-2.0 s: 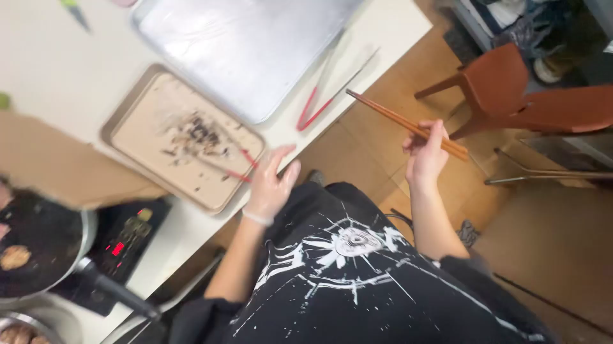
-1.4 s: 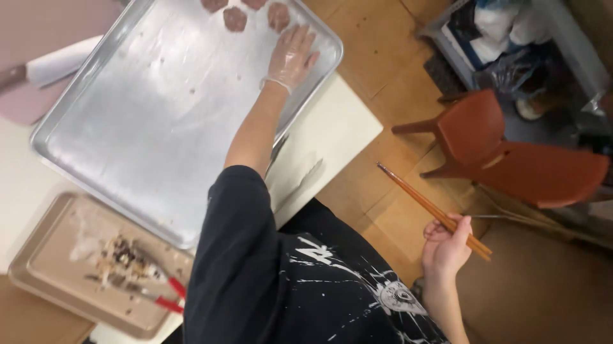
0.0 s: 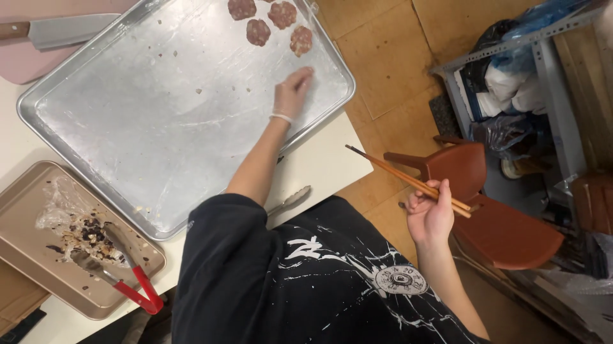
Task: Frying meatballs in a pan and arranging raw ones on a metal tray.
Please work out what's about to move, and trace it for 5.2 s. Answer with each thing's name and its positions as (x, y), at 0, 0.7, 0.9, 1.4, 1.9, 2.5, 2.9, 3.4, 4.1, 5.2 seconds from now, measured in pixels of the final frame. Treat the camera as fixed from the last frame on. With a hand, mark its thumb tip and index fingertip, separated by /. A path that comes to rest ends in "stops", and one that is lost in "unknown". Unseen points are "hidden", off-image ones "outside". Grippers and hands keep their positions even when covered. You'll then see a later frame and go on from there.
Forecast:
pair of wooden chopsticks: (409, 180) (345, 200) (310, 225) (236, 236) (203, 262) (302, 218) (373, 169) (392, 158) (408, 130) (413, 148)
raw pink meatball: (300, 84) (199, 194) (163, 266) outside outside stops
raw pink meatball: (301, 40) (301, 40) (301, 40) (301, 40) (301, 40) (301, 40) (301, 40) hidden hidden (278, 71)
left hand: (313, 85)/(315, 76) (171, 203)/(182, 182) (140, 275)/(143, 267) outside outside outside (285, 87)/(282, 69) (316, 51)/(315, 23) (304, 75)/(313, 64) (285, 63)/(285, 50)
right hand: (449, 183)/(432, 187) (386, 201)/(371, 208) (341, 220)/(331, 229) (267, 234)/(255, 245) (233, 274)/(218, 280) (335, 242)/(321, 238) (407, 176)/(392, 177) (423, 161)/(410, 163) (441, 134)/(426, 136) (445, 152)/(429, 153)

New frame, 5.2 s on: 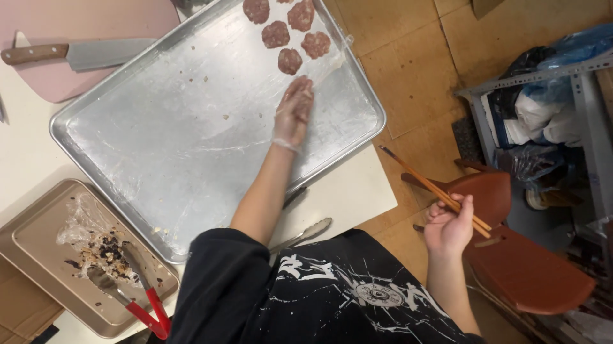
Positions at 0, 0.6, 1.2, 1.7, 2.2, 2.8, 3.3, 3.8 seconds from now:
pair of wooden chopsticks: (436, 191) (350, 156) (208, 242) (211, 276) (216, 219) (201, 306) (195, 306) (309, 220)
raw pink meatball: (301, 103) (194, 213) outside outside outside outside outside outside
left hand: (309, 96)/(310, 82) (151, 210)/(163, 200) outside outside outside outside outside (177, 243)/(174, 223)
right hand: (471, 200)/(454, 199) (385, 151)/(370, 158) (239, 243)/(226, 255) (244, 288)/(229, 297) (247, 223)/(236, 232) (228, 327)/(213, 329) (216, 326)/(210, 323) (341, 223)/(327, 225)

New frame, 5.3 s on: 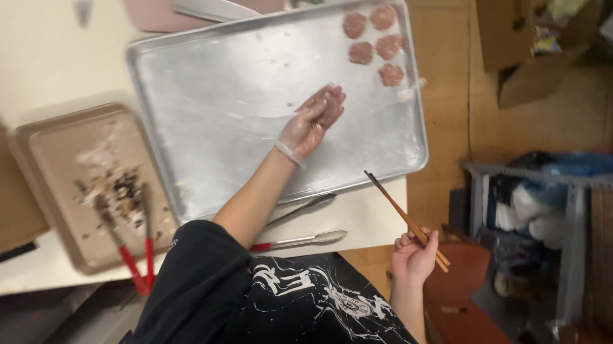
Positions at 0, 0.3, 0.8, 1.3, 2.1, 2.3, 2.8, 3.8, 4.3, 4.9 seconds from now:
pair of wooden chopsticks: (406, 220) (360, 167) (243, 194) (213, 261) outside outside outside outside outside outside
raw pink meatball: (324, 107) (218, 174) outside outside outside stops
left hand: (321, 100)/(329, 88) (209, 173)/(216, 148) outside outside outside outside outside outside outside outside
right hand: (438, 234)/(424, 231) (396, 176)/(383, 180) (275, 203)/(259, 208) (240, 286)/(225, 283) outside outside outside outside outside outside

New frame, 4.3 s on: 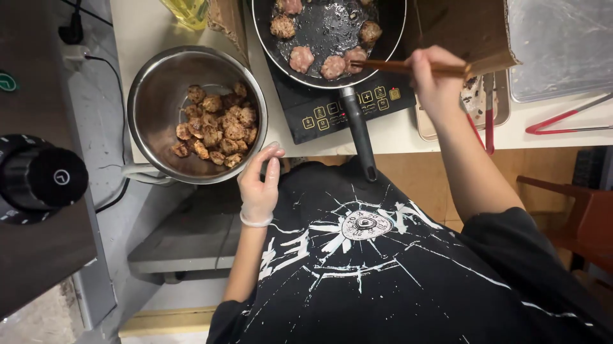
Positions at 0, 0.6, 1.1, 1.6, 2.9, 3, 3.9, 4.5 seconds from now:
pair of wooden chopsticks: (410, 67) (398, 73) (418, 64) (428, 49) (404, 39) (409, 40) (402, 45) (392, 43)
browned meatball: (370, 32) (370, 32) (370, 32) (370, 32) (366, 23) stops
left hand: (275, 159)/(275, 147) (274, 147)/(275, 134) (273, 148)/(274, 135) (272, 153)/(273, 141) (277, 154)/(278, 144) stops
right hand: (418, 53)/(412, 65) (401, 65)/(396, 73) (423, 52)/(415, 63) (425, 36)/(426, 44) (408, 36)/(407, 42) (414, 37)/(412, 41) (397, 47)/(398, 47) (394, 37)/(394, 41)

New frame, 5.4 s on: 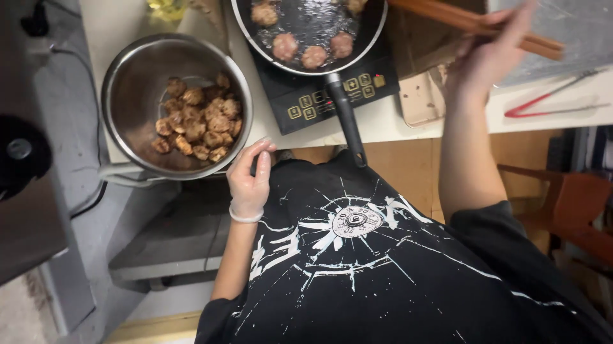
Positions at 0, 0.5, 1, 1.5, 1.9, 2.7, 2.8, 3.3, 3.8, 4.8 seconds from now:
pair of wooden chopsticks: (474, 23) (508, 87) (499, 98) (584, 91) (538, 99) (371, 20) (366, 19) (376, 4) (325, 6) (310, 41)
left hand: (267, 152)/(268, 141) (318, 150)/(321, 139) (414, 176)/(416, 164) (440, 175)/(444, 163) (397, 168)/(399, 155) (284, 151)/(286, 139) (285, 150)/(286, 137) (275, 153)/(277, 142) (259, 159)/(259, 147) (254, 151)/(254, 139)
right hand: (535, 12)/(496, 26) (543, 80)/(517, 86) (547, 104)/(516, 102) outside/(611, 108) (602, 103)/(575, 104) (382, 3)/(375, 15) (376, 2)/(369, 15) outside (317, 30)/(317, 16) (307, 53)/(308, 44)

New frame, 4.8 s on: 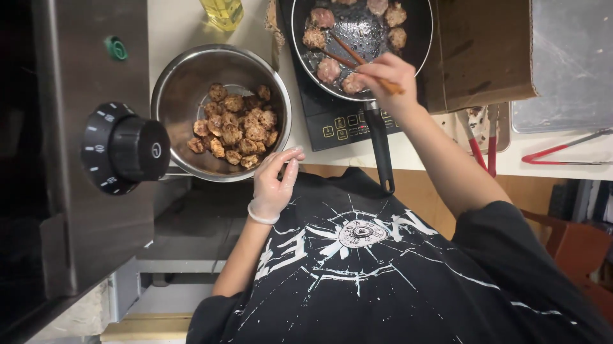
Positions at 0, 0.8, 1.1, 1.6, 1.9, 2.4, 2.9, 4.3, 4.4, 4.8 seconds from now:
pair of wooden chopsticks: (362, 65) (387, 39) (379, 41) (354, 31) (369, 64) (377, 51) (372, 7) (369, 48) (410, 67) (531, 153)
browned meatball: (314, 38) (322, 32) (315, 43) (315, 43) (314, 42) (319, 18) (320, 12) stops
partly cooked pink meatball: (322, 17) (322, 17) (322, 17) (330, 7) (335, 3) stops
left hand: (296, 160)/(298, 149) (301, 163)/(303, 151) (302, 164)/(304, 153) (301, 165)/(304, 155) (294, 165)/(296, 154) (300, 162)/(303, 152) (299, 162)/(301, 151) (309, 161)/(312, 150) (315, 163)/(318, 153) (418, 178)/(423, 173)
right hand: (357, 76)/(360, 68) (414, 25)/(399, 36) (390, 33)/(384, 38) (353, 32)/(356, 32) (372, 64)/(371, 63) (382, 51)/(381, 53) (376, 6)/(375, 4) (370, 46)/(369, 49) (420, 63)/(414, 66) (565, 173)/(551, 167)

